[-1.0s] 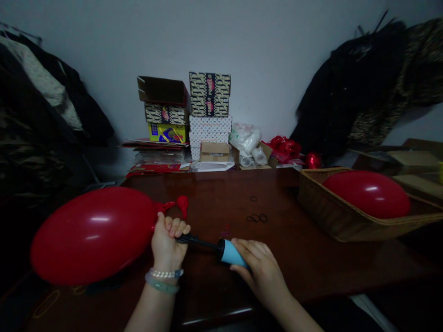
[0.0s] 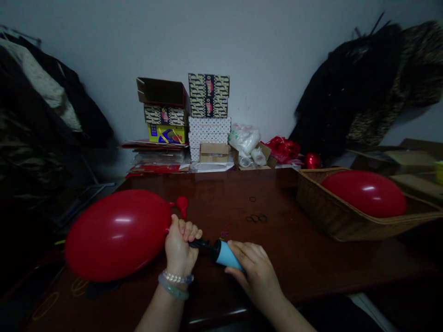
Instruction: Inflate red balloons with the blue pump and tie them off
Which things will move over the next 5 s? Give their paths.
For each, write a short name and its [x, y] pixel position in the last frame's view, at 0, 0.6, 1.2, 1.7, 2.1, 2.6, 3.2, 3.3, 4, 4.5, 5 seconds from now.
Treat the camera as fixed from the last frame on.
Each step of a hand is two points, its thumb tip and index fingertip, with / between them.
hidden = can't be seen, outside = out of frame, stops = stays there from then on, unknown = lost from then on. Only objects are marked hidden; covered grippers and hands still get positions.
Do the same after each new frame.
inflated red balloon: [118, 235] [109, 240] [115, 238] [106, 239] [126, 234] [98, 240] [122, 236] [123, 235] [101, 241] [124, 234] [98, 241]
blue and black hand pump: [226, 255] [232, 252] [226, 253] [233, 251] [225, 256] [233, 249] [226, 255] [225, 256] [235, 252] [225, 256] [231, 250]
left hand: [177, 213]/[180, 234] [174, 211]/[176, 231] [177, 212]/[179, 233] [172, 211]/[174, 230] [184, 216]/[185, 236] [170, 210]/[172, 229] [182, 215]/[184, 236] [181, 216]/[183, 236] [171, 211]/[173, 230] [184, 217]/[186, 238] [170, 210]/[173, 231]
right hand: [229, 269]/[229, 245] [234, 264]/[233, 242] [229, 266]/[229, 243] [236, 264]/[234, 241] [227, 269]/[227, 245] [235, 263]/[234, 241] [228, 268]/[228, 244] [228, 269]/[227, 245] [238, 264]/[236, 242] [227, 269]/[227, 246] [234, 264]/[233, 240]

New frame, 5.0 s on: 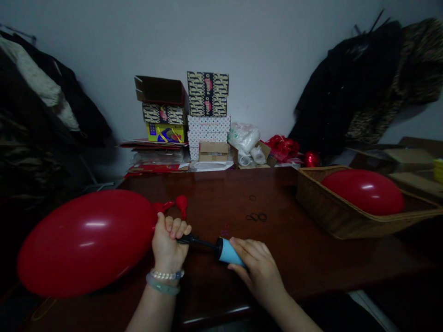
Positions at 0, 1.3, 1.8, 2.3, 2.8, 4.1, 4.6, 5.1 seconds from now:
inflated red balloon: [87, 243] [93, 244] [108, 236] [97, 243] [107, 239] [110, 232] [111, 242] [100, 242]
left hand: [165, 210]/[168, 232] [166, 210]/[169, 231] [177, 216]/[181, 238] [167, 210]/[170, 231] [176, 215]/[179, 235] [176, 219]/[182, 238] [174, 213]/[179, 233] [170, 212]/[172, 231]

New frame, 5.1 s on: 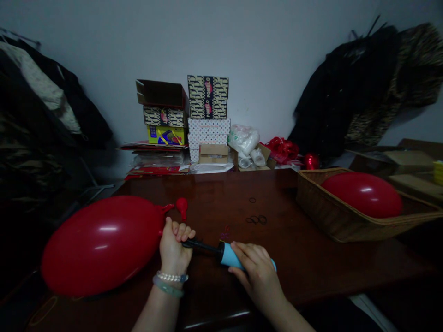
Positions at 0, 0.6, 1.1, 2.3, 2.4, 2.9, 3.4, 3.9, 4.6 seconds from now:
inflated red balloon: [103, 245] [120, 237] [99, 247] [93, 246] [95, 246] [120, 238] [96, 245] [116, 242] [92, 246]
blue and black hand pump: [230, 255] [220, 263] [232, 256] [230, 254] [231, 255] [219, 264] [226, 256] [220, 260] [227, 258]
left hand: [172, 216]/[173, 234] [175, 219]/[177, 241] [167, 217]/[168, 236] [164, 215]/[167, 234] [166, 215]/[169, 234] [177, 220]/[180, 242] [165, 215]/[167, 234] [175, 218]/[177, 239] [165, 215]/[165, 235]
right hand: [232, 267]/[230, 245] [223, 276]/[223, 251] [234, 267]/[232, 246] [234, 266]/[232, 244] [234, 265]/[232, 244] [220, 276]/[221, 253] [229, 269]/[227, 245] [222, 272]/[222, 249] [229, 271]/[228, 247]

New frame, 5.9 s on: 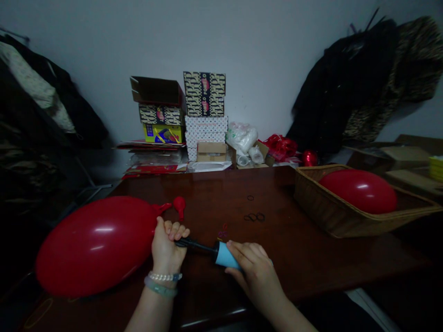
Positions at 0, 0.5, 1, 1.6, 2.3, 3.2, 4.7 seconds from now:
inflated red balloon: [96, 246] [113, 243] [99, 238] [108, 245] [87, 246] [109, 241] [95, 252]
left hand: [164, 215]/[167, 234] [177, 218]/[179, 239] [164, 215]/[166, 237] [173, 215]/[174, 236] [160, 214]/[163, 234] [176, 218]/[181, 240] [166, 214]/[171, 235]

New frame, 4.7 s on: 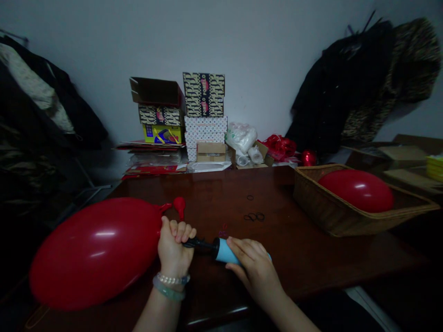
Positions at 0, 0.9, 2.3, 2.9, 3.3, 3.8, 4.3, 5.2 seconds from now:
inflated red balloon: [96, 254] [119, 245] [107, 244] [107, 243] [129, 230] [83, 256] [123, 233] [102, 252]
blue and black hand pump: [226, 251] [221, 255] [223, 257] [229, 256] [224, 255] [234, 249] [220, 262] [223, 254]
left hand: [168, 214]/[172, 236] [178, 218]/[181, 239] [172, 215]/[175, 237] [175, 214]/[178, 236] [180, 215]/[182, 237] [164, 212]/[167, 231] [175, 220]/[178, 242] [169, 215]/[174, 237]
right hand: [229, 264]/[227, 241] [225, 266]/[223, 244] [227, 270]/[225, 246] [233, 268]/[231, 245] [228, 267]/[226, 245] [239, 261]/[235, 240] [223, 274]/[221, 251] [226, 264]/[224, 243]

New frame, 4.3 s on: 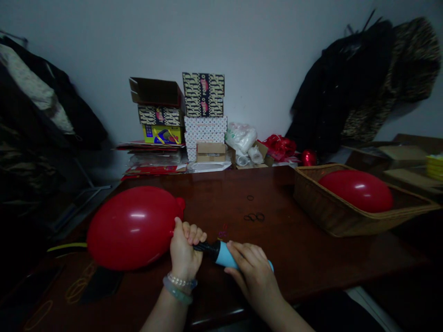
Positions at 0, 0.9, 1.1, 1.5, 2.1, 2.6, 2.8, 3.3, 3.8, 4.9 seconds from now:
inflated red balloon: [134, 228] [115, 245] [130, 232] [98, 248] [127, 234] [97, 247] [94, 252] [127, 234] [98, 243] [95, 246]
blue and black hand pump: [226, 255] [229, 248] [224, 255] [234, 245] [226, 254] [238, 244] [240, 244] [227, 255] [236, 246] [234, 247]
left hand: [181, 216]/[185, 237] [176, 211]/[181, 232] [181, 216]/[185, 238] [168, 210]/[173, 230] [181, 215]/[186, 237] [168, 210]/[175, 230] [169, 208]/[175, 228] [181, 215]/[188, 237] [170, 210]/[177, 231] [168, 212]/[172, 232]
right hand: [229, 267]/[227, 245] [232, 258]/[229, 239] [227, 266]/[225, 245] [239, 257]/[236, 237] [229, 266]/[227, 245] [241, 257]/[237, 236] [244, 255]/[240, 235] [231, 266]/[229, 245] [240, 258]/[236, 237] [239, 260]/[235, 239]

